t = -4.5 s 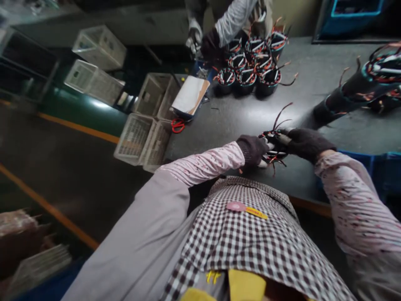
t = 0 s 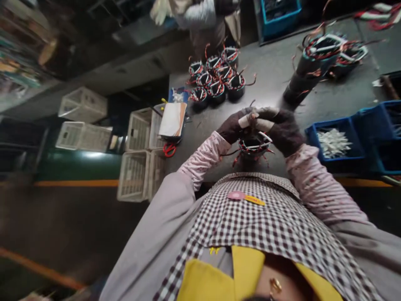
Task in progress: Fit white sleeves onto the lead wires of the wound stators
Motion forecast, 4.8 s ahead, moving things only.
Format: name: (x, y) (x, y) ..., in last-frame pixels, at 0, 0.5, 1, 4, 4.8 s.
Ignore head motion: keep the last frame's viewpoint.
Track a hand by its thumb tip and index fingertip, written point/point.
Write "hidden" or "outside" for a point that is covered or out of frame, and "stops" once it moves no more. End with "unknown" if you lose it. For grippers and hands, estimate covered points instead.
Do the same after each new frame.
wound stator with red lead wires and white sleeves: (253, 145) (254, 145) (251, 145) (264, 147) (260, 152)
left hand: (263, 113)/(260, 121) (249, 151)/(247, 147) unknown
right hand: (249, 123)/(250, 117) (255, 133)/(252, 133) (255, 135)/(253, 138) (387, 144)/(387, 130) (272, 147)/(273, 144)

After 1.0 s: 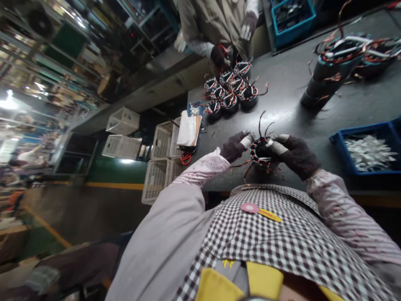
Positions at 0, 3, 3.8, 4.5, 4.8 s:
wound stator with red lead wires and white sleeves: (262, 153) (277, 155) (270, 161) (281, 156) (281, 155)
right hand: (265, 143)/(264, 146) outside (283, 156)/(284, 153) (302, 159)/(302, 157) (300, 157)/(303, 157)

